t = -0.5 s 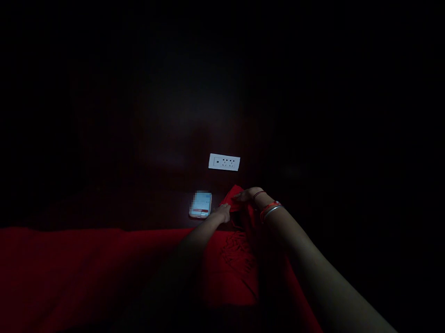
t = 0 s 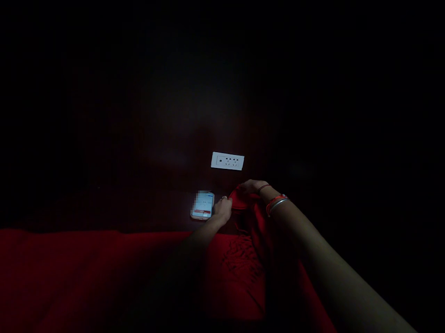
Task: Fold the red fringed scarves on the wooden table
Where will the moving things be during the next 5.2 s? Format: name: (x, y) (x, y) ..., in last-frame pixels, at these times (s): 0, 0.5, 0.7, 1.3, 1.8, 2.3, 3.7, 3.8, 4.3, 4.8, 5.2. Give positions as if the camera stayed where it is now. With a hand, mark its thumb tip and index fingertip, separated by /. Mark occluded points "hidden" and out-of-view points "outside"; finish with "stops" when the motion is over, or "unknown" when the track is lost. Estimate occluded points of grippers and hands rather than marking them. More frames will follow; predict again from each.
red fringed scarf: (268, 236) (263, 227) (265, 228) (264, 227) (274, 227) outside stops
red fringed scarf: (125, 275) (125, 275) (125, 275) (125, 275) (125, 275) (96, 253) (109, 251) (106, 253) (109, 250) stops
left hand: (227, 206)/(230, 202) (236, 207)/(236, 201) (235, 203)/(238, 200) (231, 206)/(235, 205) (220, 205)/(226, 204) (157, 245)/(157, 229) (164, 262)/(169, 237) unknown

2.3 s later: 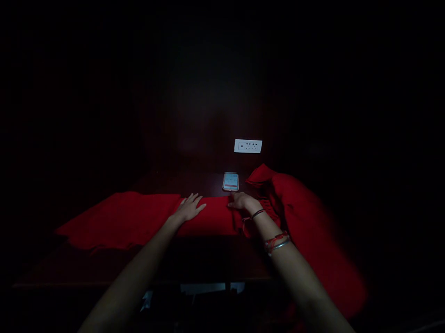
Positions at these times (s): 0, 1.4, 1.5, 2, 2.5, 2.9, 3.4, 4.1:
red fringed scarf: (165, 213) (173, 211) stops
left hand: (205, 204)/(202, 196) (212, 212)/(211, 201) unknown
right hand: (229, 206)/(230, 195) (258, 196)/(253, 187) (262, 192)/(260, 181) (260, 197)/(257, 193) unknown

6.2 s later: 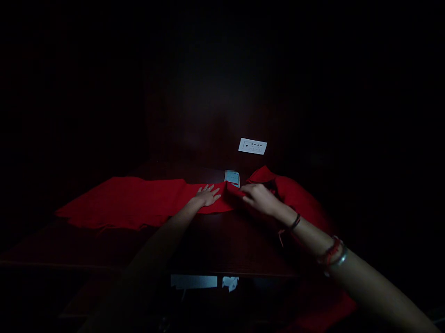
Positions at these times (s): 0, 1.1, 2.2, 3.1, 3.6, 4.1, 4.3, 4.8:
red fringed scarf: (177, 199) (169, 200) (185, 201) (179, 201) (186, 191) (181, 195) stops
left hand: (221, 195)/(218, 188) (203, 192)/(203, 186) (146, 207)/(137, 185) (172, 194)/(168, 181) (186, 187)/(191, 181) (205, 201)/(205, 191) (207, 200)/(207, 188) (216, 202)/(211, 189)
right hand: (242, 197)/(238, 196) (218, 219)/(217, 223) (219, 203)/(219, 201) (240, 212)/(236, 199) (239, 186)/(235, 181) (225, 200)/(225, 192) (235, 194)/(234, 192) (226, 203)/(231, 190)

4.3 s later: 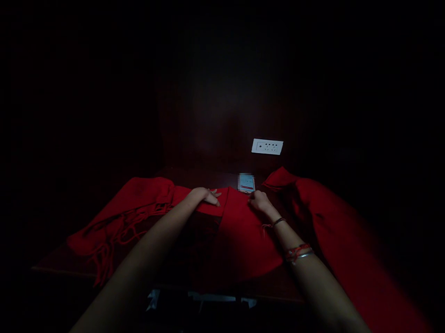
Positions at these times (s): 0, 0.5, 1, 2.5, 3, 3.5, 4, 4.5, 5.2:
left hand: (221, 206)/(221, 194) (231, 208)/(225, 194) (231, 204)/(227, 192) (197, 209)/(197, 196) (206, 214)/(205, 215) (228, 237)/(229, 222) (219, 235)/(225, 219) (228, 226)/(226, 212) (227, 215)/(221, 202)
right hand: (251, 199)/(250, 196) (242, 209)/(246, 195) (246, 219)/(244, 217) (265, 201)/(264, 199) (268, 201)/(265, 198) (241, 209)/(244, 201) (244, 196)/(241, 196) (236, 205)/(241, 197) unknown

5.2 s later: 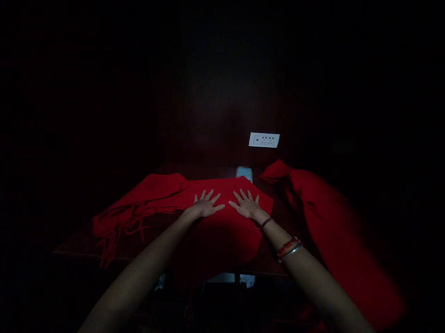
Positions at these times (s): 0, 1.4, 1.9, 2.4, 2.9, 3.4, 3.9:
red fringed scarf: (196, 194) (204, 196) (205, 195) (204, 197) (205, 194) (204, 189) (203, 188)
left hand: (225, 206)/(220, 194) (219, 221)/(217, 212) (224, 195)/(226, 197) unknown

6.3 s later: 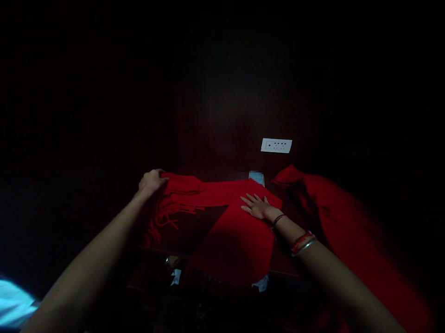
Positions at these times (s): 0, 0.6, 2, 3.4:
red fringed scarf: (215, 193) (214, 194) (204, 191) (227, 207)

